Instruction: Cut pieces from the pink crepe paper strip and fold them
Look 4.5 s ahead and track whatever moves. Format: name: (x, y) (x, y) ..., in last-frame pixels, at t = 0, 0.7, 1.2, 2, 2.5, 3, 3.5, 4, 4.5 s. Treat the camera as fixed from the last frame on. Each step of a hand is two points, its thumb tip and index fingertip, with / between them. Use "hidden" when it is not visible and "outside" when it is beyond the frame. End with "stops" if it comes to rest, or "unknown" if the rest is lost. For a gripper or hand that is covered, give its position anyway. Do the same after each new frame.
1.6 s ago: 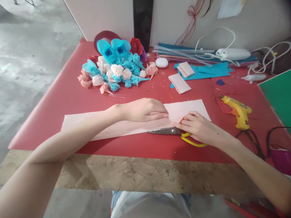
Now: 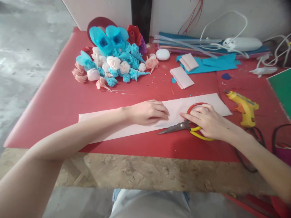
scissors with red and yellow handles: (186, 125) (190, 129) (180, 128) (181, 129) (181, 129) (171, 129) (172, 131) (171, 130) (162, 131)
left hand: (161, 119)/(169, 123) (162, 119)/(169, 123) (162, 118)/(170, 123) (162, 118)/(169, 123) (162, 118)/(169, 122) (165, 118)/(173, 120) (165, 117)/(173, 119) (165, 117)/(174, 118) (163, 117)/(175, 112)
right hand: (199, 121)/(181, 114) (203, 125)/(187, 118) (192, 125)/(176, 117) (194, 124)/(179, 124) (193, 125)/(178, 121) (181, 125)/(170, 119) (185, 125)/(174, 126) (183, 128)/(171, 121) (172, 127)/(164, 122)

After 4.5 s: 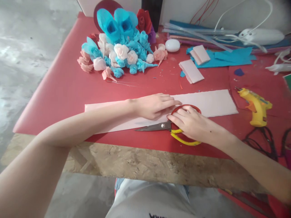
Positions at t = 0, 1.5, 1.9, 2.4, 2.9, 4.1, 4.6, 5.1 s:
scissors with red and yellow handles: (168, 125) (159, 129) (159, 129) (182, 132) (180, 132) (189, 136) stops
long pink crepe paper strip: (162, 110) (162, 110) (162, 111) (178, 113) (174, 113) stops
left hand: (170, 111)/(183, 107) (172, 110)/(184, 104) (168, 108)/(178, 112) (159, 112)/(168, 116) (155, 115)/(164, 117) stops
right hand: (179, 121)/(170, 117) (168, 121)/(163, 121) (169, 125)/(157, 123) (192, 126)/(175, 124) (194, 129)/(176, 120) (204, 137)/(185, 125) stops

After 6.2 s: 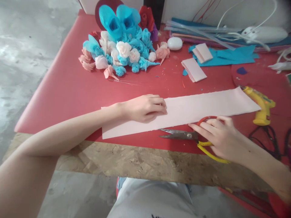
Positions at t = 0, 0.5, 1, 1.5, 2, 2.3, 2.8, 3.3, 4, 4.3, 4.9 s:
scissors with red and yellow handles: (194, 136) (192, 134) (176, 132) (171, 130) (170, 130) (168, 130) (162, 131) (163, 132) (157, 132) (157, 132) (150, 134)
left hand: (157, 113)/(167, 116) (157, 113)/(167, 116) (160, 112)/(166, 116) (158, 112)/(166, 115) (157, 112)/(165, 115) (159, 112)/(166, 115) (159, 113)/(166, 115) (159, 112)/(167, 115) (162, 113)/(164, 115) (162, 113)/(164, 115) (161, 111)/(171, 105)
right hand: (211, 136)/(192, 124) (209, 135)/(190, 123) (192, 129)/(179, 125) (186, 124)/(172, 124) (185, 123)/(173, 124) (183, 126)/(170, 123) (176, 125)/(164, 124) (176, 127)/(166, 125) (169, 124)/(160, 125) (170, 127)/(158, 124) (165, 130)/(147, 126)

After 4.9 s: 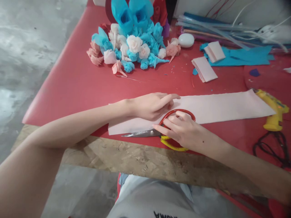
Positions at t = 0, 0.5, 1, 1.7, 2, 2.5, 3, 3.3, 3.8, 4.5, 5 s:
scissors with red and yellow handles: (157, 133) (159, 133) (154, 132) (151, 134) (151, 133) (147, 133) (143, 134) (143, 135) (143, 134) (140, 134) (160, 137)
left hand: (170, 110)/(180, 105) (171, 111)/(186, 99) (171, 114)/(185, 100) (170, 115)/(185, 101) (171, 115)/(184, 101) (171, 111)/(184, 100) (175, 105)/(184, 96) (176, 106)/(185, 96) (175, 106)/(184, 97) (174, 105)/(183, 96) (171, 107)/(180, 101)
right hand: (172, 129)/(154, 124) (173, 127)/(159, 125) (169, 131)/(153, 123) (163, 127)/(152, 124) (165, 127)/(150, 121) (162, 131)/(145, 125) (157, 130)/(144, 126) (156, 128)/(144, 127) (156, 129)/(146, 126) (154, 128)/(147, 126) (174, 129)/(165, 129)

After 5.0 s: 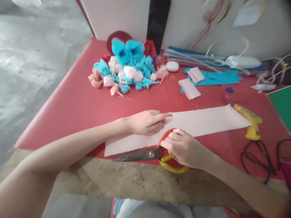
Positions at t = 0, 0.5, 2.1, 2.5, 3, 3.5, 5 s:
scissors with red and yellow handles: (156, 154) (186, 101) (176, 97) stops
long pink crepe paper strip: (180, 124) (180, 124) (178, 124) (173, 125) (213, 121) (287, 113) (202, 123)
left hand: (164, 124)/(173, 118) (159, 134)/(165, 131) (164, 125)/(164, 129) (161, 132)/(168, 136) (149, 125)/(159, 123) (173, 140)/(173, 136) (155, 133)/(162, 132)
right hand: (169, 145)/(161, 145) (191, 106)/(189, 100) (210, 143)/(188, 144) (231, 125)/(226, 133) unknown

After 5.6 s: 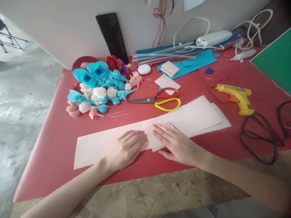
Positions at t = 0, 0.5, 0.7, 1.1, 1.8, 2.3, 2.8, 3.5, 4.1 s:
long pink crepe paper strip: (184, 120) (185, 120) (184, 119) (184, 120) (184, 120) (176, 124) stops
left hand: (139, 144)/(148, 141) (139, 144)/(147, 141) (139, 145)/(148, 140) (139, 144)/(147, 140) (140, 145)/(149, 140) (144, 148)/(153, 143) (145, 148)/(153, 144) (151, 143)/(158, 140) (152, 143)/(159, 139)
right hand: (160, 148)/(152, 132) (160, 148)/(152, 132) (160, 148)/(152, 132) (159, 149)/(152, 132) (159, 149)/(151, 132) (180, 134)/(178, 113) unknown

